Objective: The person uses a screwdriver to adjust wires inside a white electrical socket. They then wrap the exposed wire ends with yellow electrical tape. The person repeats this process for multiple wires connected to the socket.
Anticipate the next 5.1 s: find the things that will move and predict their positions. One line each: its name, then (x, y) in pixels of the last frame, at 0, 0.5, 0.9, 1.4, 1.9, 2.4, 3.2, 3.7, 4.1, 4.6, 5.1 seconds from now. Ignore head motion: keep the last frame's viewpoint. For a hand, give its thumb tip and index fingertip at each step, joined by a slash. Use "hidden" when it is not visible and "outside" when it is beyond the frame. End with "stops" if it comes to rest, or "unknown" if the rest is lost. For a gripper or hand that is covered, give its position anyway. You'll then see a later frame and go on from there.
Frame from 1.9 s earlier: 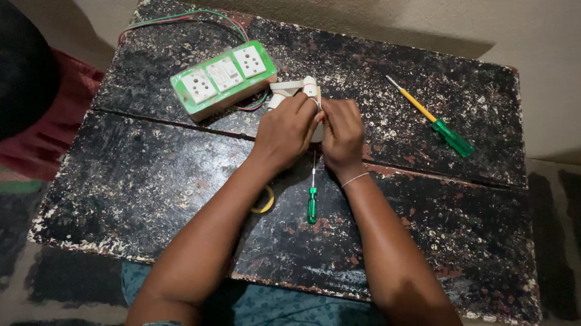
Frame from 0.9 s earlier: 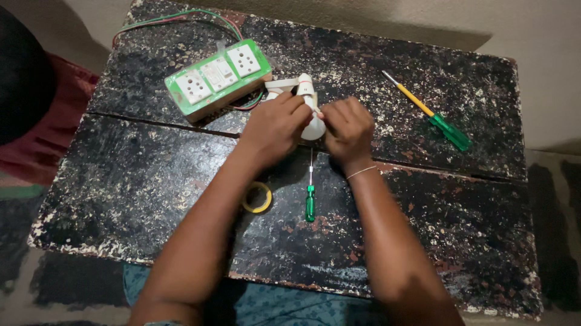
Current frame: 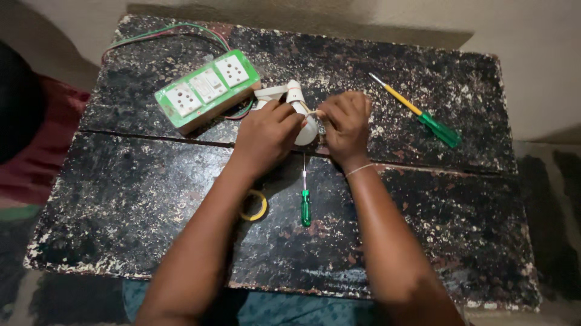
yellow plug with short wires and metal pins: (309, 112) (303, 106) (304, 108) (292, 133) (290, 144) (301, 140) (308, 128) (300, 114) (307, 114) stops
left hand: (303, 124)/(300, 120) (299, 121)/(300, 111) (301, 125)/(302, 116) (295, 109)/(298, 107) (296, 111)/(298, 115) (290, 106)/(297, 103) (304, 115)/(296, 84) (296, 113)/(293, 94) (304, 120)/(305, 108) (300, 122)/(301, 110) (307, 123)/(307, 90)
right hand: (314, 110)/(320, 109) (310, 111)/(309, 101) (312, 113)/(313, 108) (311, 112)/(310, 111) (310, 120)/(307, 125) (312, 110)/(318, 107) (322, 107)/(326, 106) (306, 115)/(305, 109) (310, 113)/(308, 111) (299, 119)/(304, 108) (321, 112)/(318, 115)

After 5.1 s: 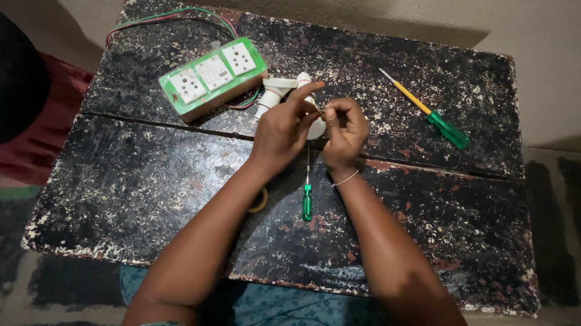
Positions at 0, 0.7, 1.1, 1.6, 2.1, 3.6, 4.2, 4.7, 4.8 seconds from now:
yellow plug with short wires and metal pins: (316, 107) (319, 109) (318, 107) (317, 105) (310, 112) (248, 72) (256, 89) (259, 103) (260, 107)
small green screwdriver: (307, 190) (307, 190) (307, 190) (307, 190) (307, 190) (307, 190) (307, 190) (317, 183) (302, 180)
left hand: (316, 116)/(318, 82) (311, 111)/(307, 77) (310, 109)/(315, 88) (307, 112)/(308, 102) (297, 112)/(308, 98) (247, 82)/(244, 72) (249, 77)/(253, 72) (254, 76)/(258, 71) (256, 76)/(260, 81)
right hand: (330, 106)/(326, 109) (336, 102)/(320, 93) (320, 104)/(321, 101) (318, 104)/(320, 91) (314, 108)/(318, 110) (317, 121)/(306, 109) (300, 143)/(323, 147) (302, 171)/(305, 169) (296, 160)/(297, 163)

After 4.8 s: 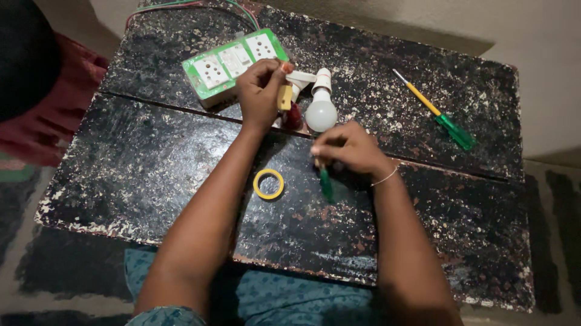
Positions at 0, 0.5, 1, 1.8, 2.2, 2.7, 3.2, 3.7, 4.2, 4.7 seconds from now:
yellow plug with short wires and metal pins: (285, 97) (314, 114) (325, 113) (321, 116) (316, 119) (310, 117) (309, 114) (304, 106) (304, 111) (302, 112)
small green screwdriver: (323, 172) hidden hidden hidden hidden hidden (335, 122) (353, 128) (360, 121) (346, 115)
left hand: (285, 65)/(288, 71) (324, 83)/(309, 74) (322, 80)/(328, 70) (316, 72)/(325, 86) (315, 76)/(324, 78) (317, 79)/(326, 85) (312, 76)/(318, 78) (311, 70)/(317, 68) (305, 71)/(310, 68) (297, 69)/(303, 72)
right hand: (316, 152)/(317, 155) (333, 111)/(333, 104) (326, 114)/(336, 102) (326, 116)/(332, 107) (339, 123)/(334, 103) (347, 117)/(344, 97) (329, 121)/(341, 86) (373, 118)/(350, 96) (390, 99)/(360, 88) (353, 103)/(348, 75)

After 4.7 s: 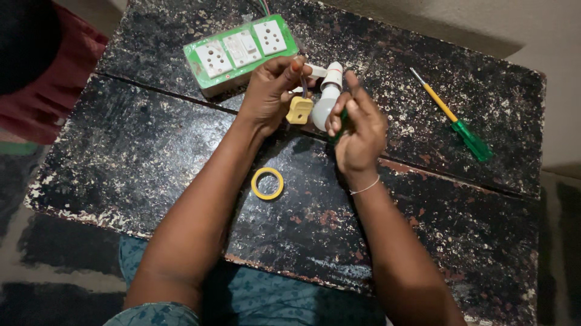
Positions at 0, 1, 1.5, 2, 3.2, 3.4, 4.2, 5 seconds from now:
small green screwdriver: (345, 116) (315, 114) (314, 111) (316, 130) (315, 130) (315, 130) (315, 129) (315, 121)
right hand: (353, 102)/(349, 72) (313, 115)/(312, 94) stops

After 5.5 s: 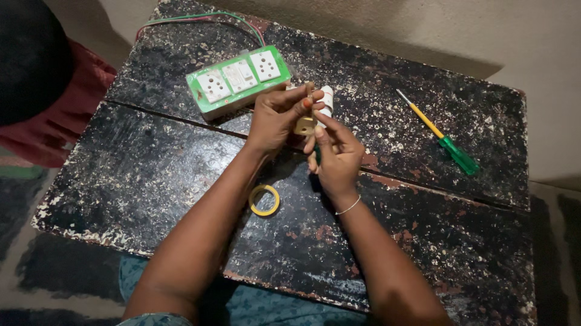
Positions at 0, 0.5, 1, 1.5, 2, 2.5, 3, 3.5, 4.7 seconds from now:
yellow plug with short wires and metal pins: (304, 125) (311, 127) (312, 128) (332, 165) (308, 117) (312, 125) (313, 129) (309, 127) (317, 129)
small green screwdriver: (318, 145) (321, 144) (325, 125) (356, 138) (321, 131) (330, 137) (332, 138) (331, 136) (330, 127)
yellow tape roll: (264, 200) (264, 200) (264, 200) (267, 202) (278, 203) stops
left hand: (308, 102)/(313, 86) (316, 108)/(320, 88) (318, 106)/(325, 92) (343, 150)/(348, 142) (302, 94)/(311, 85) (310, 101)/(319, 94) (312, 105)/(320, 98) (313, 106)/(320, 99) (318, 109)/(322, 95)
right hand: (317, 130)/(314, 113) (323, 129)/(322, 115) (320, 127)/(323, 117) (371, 112)/(371, 112) (321, 130)/(318, 114) (324, 127)/(325, 112) (324, 124)/(323, 112) (325, 127)/(323, 112) (329, 129)/(328, 116)

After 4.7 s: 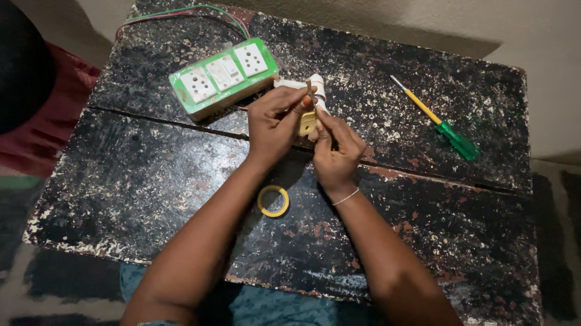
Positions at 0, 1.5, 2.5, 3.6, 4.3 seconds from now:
yellow plug with short wires and metal pins: (308, 123) (305, 127) (317, 134) (306, 122) (305, 122)
left hand: (307, 102)/(310, 87) (308, 103)/(313, 95) (318, 116)/(320, 106) (307, 102)/(311, 93) (308, 106)/(312, 93)
right hand: (320, 122)/(318, 109) (325, 122)/(317, 116) (333, 109)/(330, 100) (315, 118)/(316, 100) (317, 119)/(316, 102)

